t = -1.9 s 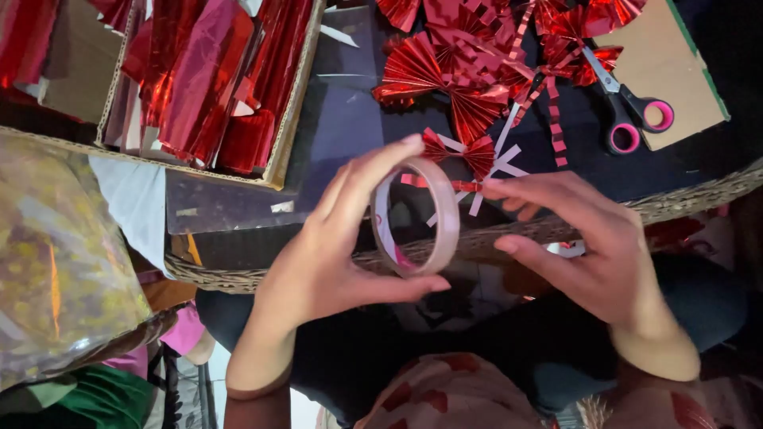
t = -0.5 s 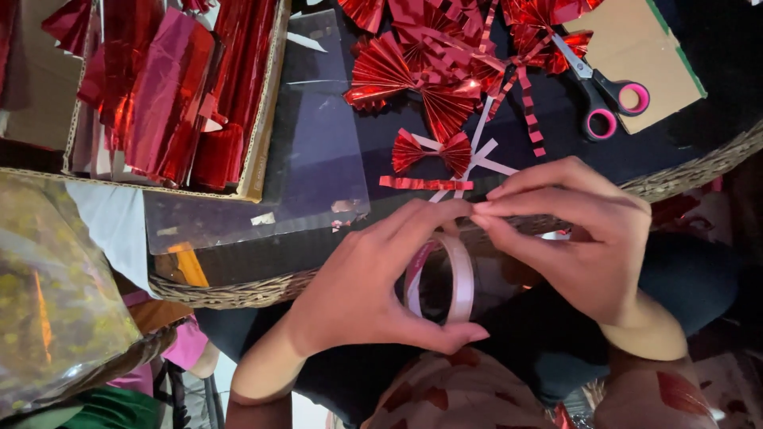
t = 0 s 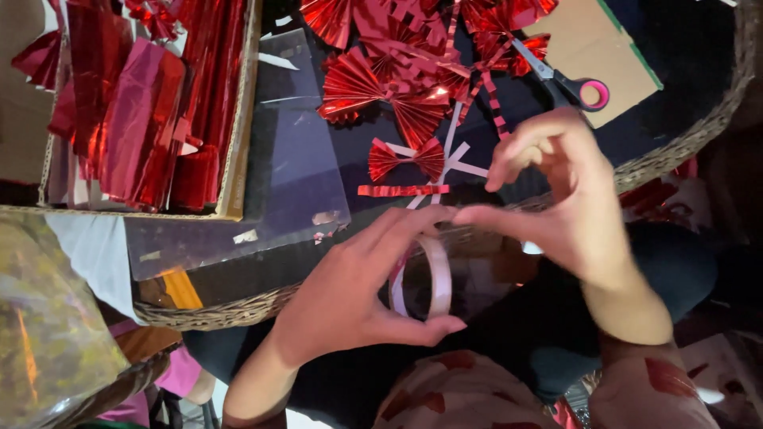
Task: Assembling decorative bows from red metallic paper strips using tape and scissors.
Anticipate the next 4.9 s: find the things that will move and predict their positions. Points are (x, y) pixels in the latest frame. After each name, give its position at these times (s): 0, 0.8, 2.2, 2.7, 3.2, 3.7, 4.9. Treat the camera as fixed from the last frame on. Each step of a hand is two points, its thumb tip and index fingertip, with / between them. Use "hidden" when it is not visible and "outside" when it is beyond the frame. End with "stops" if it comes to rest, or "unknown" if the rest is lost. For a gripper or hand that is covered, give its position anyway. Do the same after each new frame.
roll of clear tape: (420, 276) (369, 255) (372, 336) (371, 334) (374, 339) (367, 319) (292, 208)
black and pink scissors: (558, 81) (580, 88) (510, 290) (509, 290) (508, 273) (529, 309) (581, 116)
small pleated red foil bow: (407, 160) (407, 160) (407, 160) (407, 160) (407, 160) (407, 160) (391, 158)
left hand: (460, 329)/(454, 210) (400, 290)/(395, 174) (378, 373)/(434, 249) (367, 378)/(435, 252) (367, 376)/(435, 231) (376, 371)/(412, 220) (380, 180)/(361, 111)
right hand: (461, 224)/(510, 152) (596, 119)/(601, 78) (536, 341)/(473, 273) (530, 342)/(490, 291) (523, 289)/(505, 291) (544, 354)/(464, 281) (444, 198)/(436, 165)

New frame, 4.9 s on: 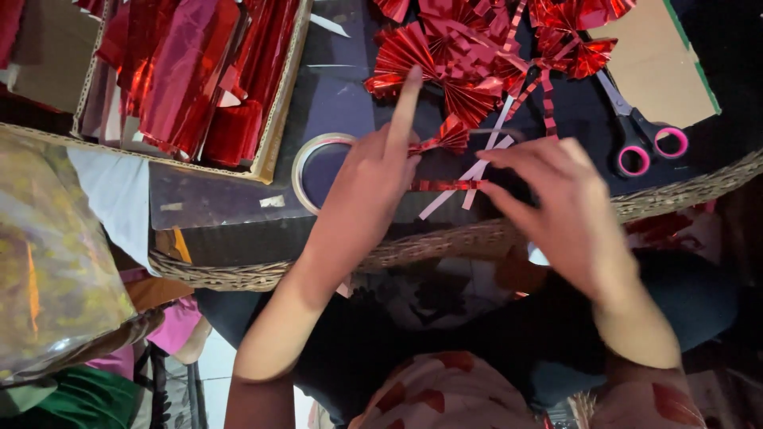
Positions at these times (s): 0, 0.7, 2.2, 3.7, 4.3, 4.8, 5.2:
small pleated red foil bow: (436, 139) (419, 119) (473, 164) (423, 129) (448, 170) (452, 178) (481, 235)
crimped red foil strip: (441, 185) (504, 160) (501, 124) (520, 128) (467, 187) (465, 183) (519, 253)
thin white-backed red foil strip: hidden (467, 84) (471, 135) (431, 138) stops
left hand: (420, 161)/(421, 83) (418, 149)/(384, 64) (451, 196)/(407, 107) (416, 142)/(382, 81) (440, 177)/(415, 99) (447, 180)/(425, 98) (471, 240)/(482, 136)
right hand: (484, 189)/(481, 153) (517, 189)/(516, 180) (477, 198)/(477, 137) (505, 147)/(499, 123) (472, 186)/(469, 188) (467, 184)/(471, 190) (525, 144)/(519, 114)

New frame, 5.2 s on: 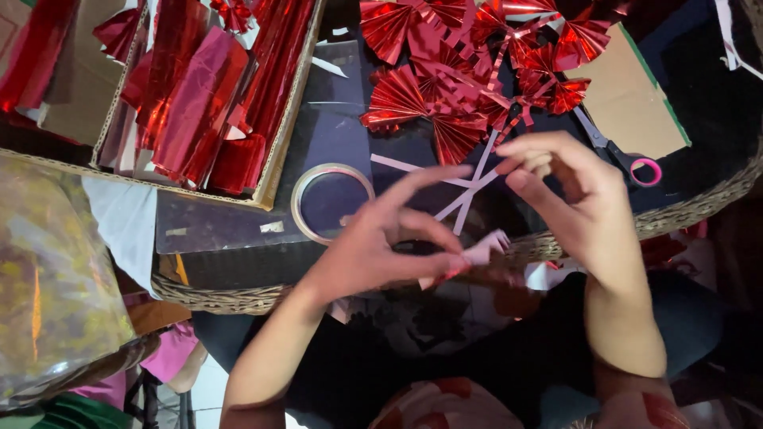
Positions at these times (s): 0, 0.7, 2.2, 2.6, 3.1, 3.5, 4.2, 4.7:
small pleated red foil bow: (465, 261) (469, 264) (456, 319) (454, 319) (453, 273) (452, 254) (465, 205) (464, 225)
crimped red foil strip: (495, 278) hidden (485, 345) (475, 341) (469, 294) (469, 281) (471, 259) (447, 272)
left hand: (457, 266)/(467, 170) (459, 276)/(481, 191) (447, 321)/(488, 268) (449, 320)/(487, 280) (449, 285)/(466, 229) (449, 263)/(437, 204) (437, 255)/(433, 158) (464, 240)/(430, 153)
right hand: (508, 177)/(501, 149) (482, 219)/(481, 188) (510, 252)/(483, 265) (499, 252)/(487, 271) (500, 238)/(492, 203) (457, 272)/(470, 198) (475, 217)/(502, 173) (483, 239)/(528, 215)

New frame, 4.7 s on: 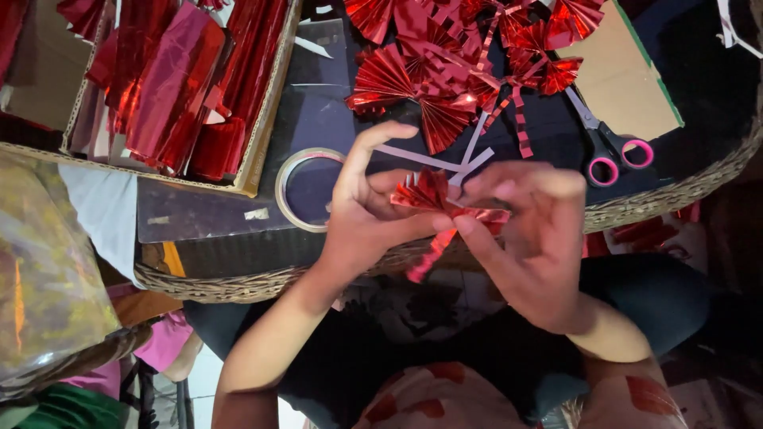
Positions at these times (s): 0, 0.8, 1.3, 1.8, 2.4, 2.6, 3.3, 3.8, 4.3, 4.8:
small pleated red foil bow: (448, 206) (450, 212) (452, 210) (446, 211) (456, 233) (460, 237) (462, 241) (460, 239) stops
crimped red foil strip: (432, 255) hidden hidden hidden (424, 230) stops
left hand: (448, 222)/(414, 133) (440, 227)/(405, 127) (444, 230)/(404, 131) (436, 217)/(394, 125) (451, 246)/(426, 135) (455, 248)/(433, 136) (457, 256)/(437, 143) (454, 253)/(432, 139) (457, 252)/(434, 141) (456, 248)/(427, 138)
right hand: (468, 221)/(513, 195) (456, 233)/(521, 200) (454, 235)/(501, 207) (444, 251)/(498, 215) (484, 246)/(481, 242) (483, 250)/(479, 246) (473, 250)/(470, 248) (483, 249)/(482, 242) (474, 245)/(474, 242) (471, 239)/(479, 230)

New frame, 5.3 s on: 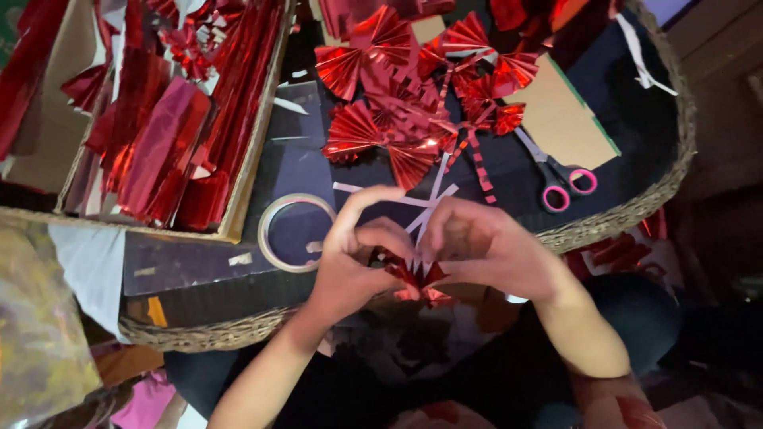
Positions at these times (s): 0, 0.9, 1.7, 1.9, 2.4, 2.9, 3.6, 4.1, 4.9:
small pleated red foil bow: (420, 284) (421, 248) (409, 246) (409, 248) (418, 263) (465, 206) (547, 158) (638, 76) (616, 79)
crimped red foil strip: hidden hidden hidden hidden hidden (399, 219) (486, 173) (579, 54) (582, 107)
left hand: (428, 283)/(406, 197) (403, 250)/(379, 215) (396, 253)/(366, 220) (399, 253)/(374, 213) (399, 255)/(384, 218) (388, 227)/(377, 209) (396, 230)/(384, 225) (386, 225)/(377, 225) (396, 235)/(387, 232)
right hand: (429, 270)/(430, 245) (423, 255)/(421, 224) (419, 246)/(426, 217) (423, 251)/(434, 226) (427, 280)/(430, 239) (466, 216)/(460, 193) (559, 153)/(536, 127) (637, 87)/(683, 90) (657, 86)/(629, 52)

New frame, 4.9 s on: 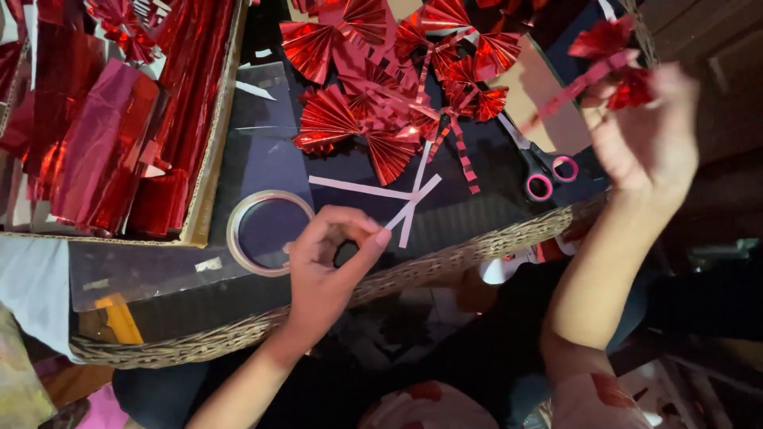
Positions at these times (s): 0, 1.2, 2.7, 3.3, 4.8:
small pleated red foil bow: (615, 62) (537, 90) stops
crimped red foil strip: (572, 91) (522, 124) stops
thin white-backed red foil strip: (361, 188) (355, 210) (302, 195) stops
thin white-backed red foil strip: (401, 214) (403, 208) (416, 233) (413, 229) (388, 248)
left hand: (383, 234)/(374, 231) (373, 227)/(384, 211) (405, 243)/(416, 217) (423, 242)/(423, 233) (416, 244)/(416, 228)
right hand: (653, 70)/(623, 31) (427, 211)/(415, 203) (439, 246)/(429, 237) (429, 223)/(437, 202) (428, 234)/(441, 219)

